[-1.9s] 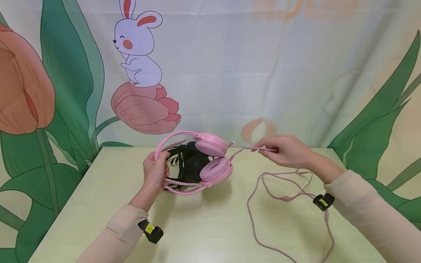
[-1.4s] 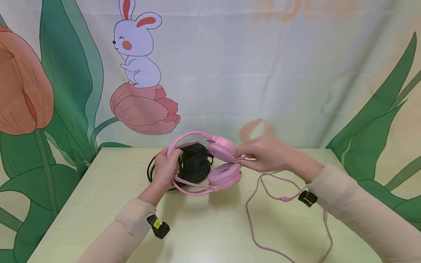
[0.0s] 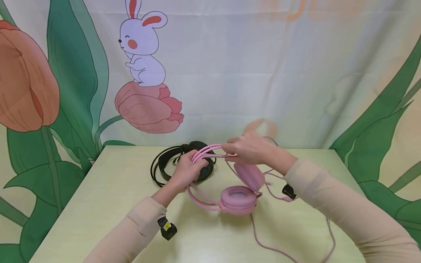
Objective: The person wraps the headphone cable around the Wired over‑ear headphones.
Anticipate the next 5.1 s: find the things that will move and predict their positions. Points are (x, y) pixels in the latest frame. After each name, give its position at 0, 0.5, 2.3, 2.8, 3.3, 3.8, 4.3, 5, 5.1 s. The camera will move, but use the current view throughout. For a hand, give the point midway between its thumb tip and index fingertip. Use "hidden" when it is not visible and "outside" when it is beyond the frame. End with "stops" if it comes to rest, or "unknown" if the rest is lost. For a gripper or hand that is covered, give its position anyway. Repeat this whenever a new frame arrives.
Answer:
pink wired over-ear headphones: (230, 183) (233, 190) (241, 181) (239, 158) (230, 144) (222, 141) (206, 134) (208, 143) (211, 146)
left hand: (201, 159) (198, 164) (193, 163) (189, 153) (185, 147) (180, 144) (171, 138) (176, 139) (180, 139)
right hand: (223, 154) (228, 153) (228, 154) (220, 160) (219, 166) (218, 171) (225, 178) (231, 164) (233, 161)

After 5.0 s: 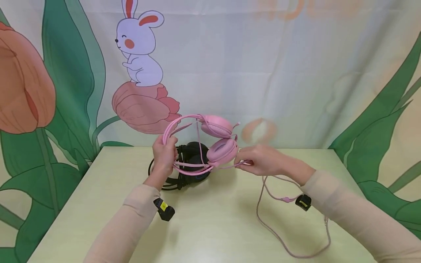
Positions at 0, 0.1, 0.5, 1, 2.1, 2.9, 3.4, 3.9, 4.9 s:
pink wired over-ear headphones: (207, 143) (209, 146) (216, 151) (217, 158) (225, 184) (235, 191) (240, 170) (237, 149) (210, 135)
left hand: (173, 139) (177, 139) (185, 141) (188, 144) (193, 158) (195, 163) (190, 153) (188, 145) (176, 141)
right hand: (230, 164) (232, 161) (235, 155) (240, 144) (245, 135) (235, 146) unknown

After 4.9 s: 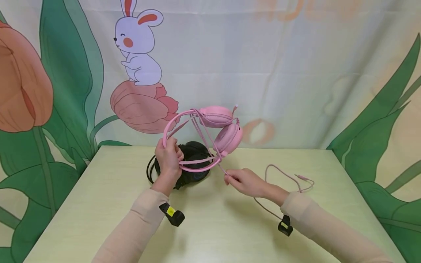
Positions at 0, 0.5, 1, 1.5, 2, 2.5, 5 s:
pink wired over-ear headphones: (209, 134) (211, 139) (206, 145) (212, 153) (216, 163) (224, 173) (227, 138)
left hand: (175, 140) (174, 141) (173, 142) (183, 143) (189, 148) (195, 152) (184, 144)
right hand: (220, 176) (223, 175) (235, 166) (240, 156) (244, 142) (245, 137) (213, 161)

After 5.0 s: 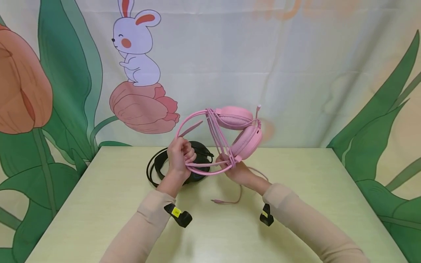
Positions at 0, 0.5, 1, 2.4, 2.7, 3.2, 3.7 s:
pink wired over-ear headphones: (226, 137) (206, 130) (201, 135) (215, 154) (213, 162) (219, 178) (227, 189)
left hand: (183, 144) (170, 138) (170, 139) (186, 143) (189, 147) (194, 154) (195, 159)
right hand: (212, 161) (215, 171) (222, 176) (240, 147) (247, 140) (252, 133) (249, 134)

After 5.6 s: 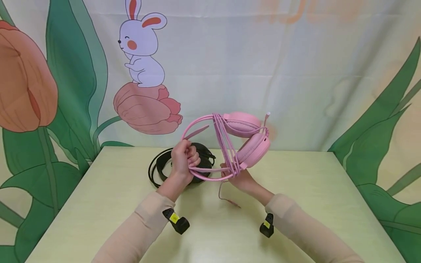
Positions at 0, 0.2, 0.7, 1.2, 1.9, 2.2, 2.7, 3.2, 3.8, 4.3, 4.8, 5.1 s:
pink wired over-ear headphones: (232, 144) (223, 139) (210, 141) (211, 143) (216, 149) (216, 149) (216, 149) (217, 152) (221, 160) (223, 163) stops
left hand: (186, 146) (181, 144) (172, 144) (173, 144) (182, 145) (182, 145) (182, 146) (184, 147) (190, 152) (193, 155) stops
right hand: (216, 168) (216, 173) (219, 181) (227, 184) (234, 183) (235, 174) (238, 168) (242, 169) (238, 152) (227, 155) (223, 160) (223, 163)

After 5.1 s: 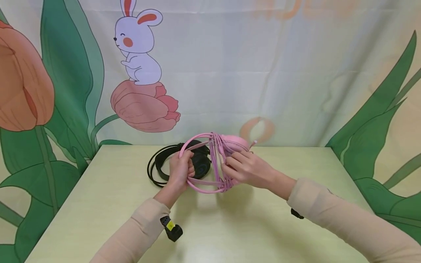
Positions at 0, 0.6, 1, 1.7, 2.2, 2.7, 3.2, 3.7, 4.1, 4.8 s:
pink wired over-ear headphones: (220, 161) (220, 162) (220, 162) (219, 161) (219, 162) (221, 165) (222, 166) (227, 166) (238, 159) (255, 154)
left hand: (189, 154) (188, 155) (189, 154) (188, 154) (188, 156) (186, 158) (191, 157) (197, 154) (188, 158) (179, 165)
right hand: (220, 160) (225, 159) (224, 163) (225, 164) (225, 170) (226, 175) (227, 179) (233, 178) (240, 172) (248, 164)

